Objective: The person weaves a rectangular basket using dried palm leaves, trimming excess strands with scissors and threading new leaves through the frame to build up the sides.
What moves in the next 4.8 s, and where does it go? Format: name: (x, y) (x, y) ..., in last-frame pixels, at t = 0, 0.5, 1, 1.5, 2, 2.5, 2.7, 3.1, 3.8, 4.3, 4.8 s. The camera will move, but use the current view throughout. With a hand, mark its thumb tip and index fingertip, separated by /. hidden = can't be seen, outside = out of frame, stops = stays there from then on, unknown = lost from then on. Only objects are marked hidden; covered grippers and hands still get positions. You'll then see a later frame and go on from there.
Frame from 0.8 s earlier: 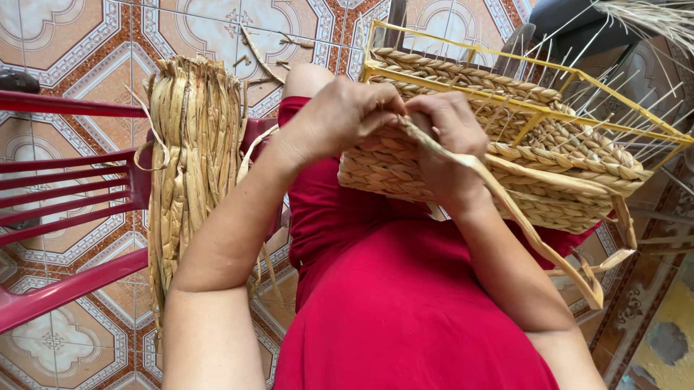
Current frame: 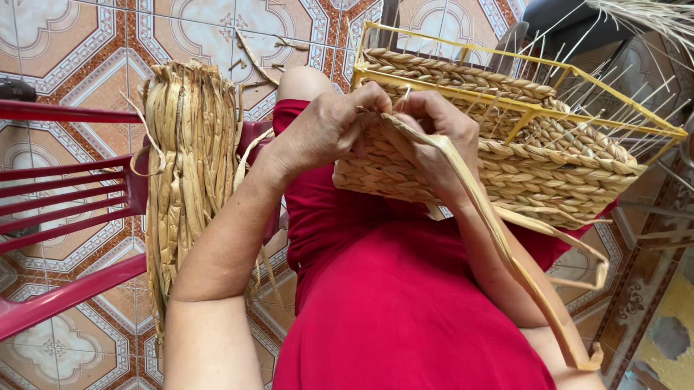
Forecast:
woven rectangular basket with yellow wire frame: (497, 136) (498, 130) (501, 135) (503, 138) (504, 127) (505, 137) (506, 139) (504, 137) (505, 136) (513, 135) (508, 136)
long dried palm leaf weaving strands: (483, 206) (537, 147) (487, 150) (513, 188) (531, 150) (526, 150) (526, 149) (476, 192) (498, 162) (505, 171) (552, 169)
left hand: (370, 118)/(382, 112) (388, 116)/(392, 107) (387, 99)/(396, 88) (400, 117)/(406, 111) (406, 117)/(401, 108) (407, 125)/(414, 109) (405, 129)/(411, 114) (412, 122)/(416, 107) (424, 140)/(437, 128) (419, 120)/(418, 101) (451, 139)/(444, 127)
right hand: (395, 125)/(404, 112) (458, 141)/(470, 109) (481, 159)/(501, 150) (447, 168)/(448, 160) (447, 136)/(442, 118) (447, 128)/(438, 117) (425, 127)/(424, 113) (428, 155)/(432, 141) (479, 170)/(495, 160) (468, 183)/(482, 170) (514, 156)/(511, 146)

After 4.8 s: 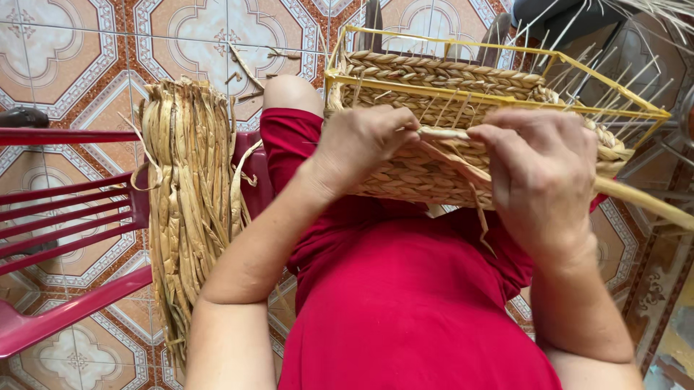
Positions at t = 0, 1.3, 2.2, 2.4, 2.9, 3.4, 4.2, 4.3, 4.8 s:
woven rectangular basket with yellow wire frame: (477, 126) (484, 125) (481, 128) (480, 123) (479, 124) (486, 126) (490, 128) stops
long dried palm leaf weaving strands: (520, 155) (495, 169) (539, 148) (532, 104) (536, 136) (520, 157) (558, 159) (567, 145) (566, 127)
left hand: (422, 133)/(414, 122) (427, 109)/(428, 113) (435, 145)/(427, 137) (429, 124)/(422, 114) (432, 123)/(432, 119) (434, 115)/(443, 114) (459, 148)/(456, 132) (458, 136)/(449, 130) (444, 133)/(449, 126)
right hand: (482, 145)/(477, 135) (477, 165)/(493, 159) (512, 138)/(511, 131) (475, 146)/(471, 129) (456, 155)/(464, 128) (506, 156)/(523, 156) (530, 157)/(528, 143) (541, 153)/(549, 142) (505, 134)/(513, 112)

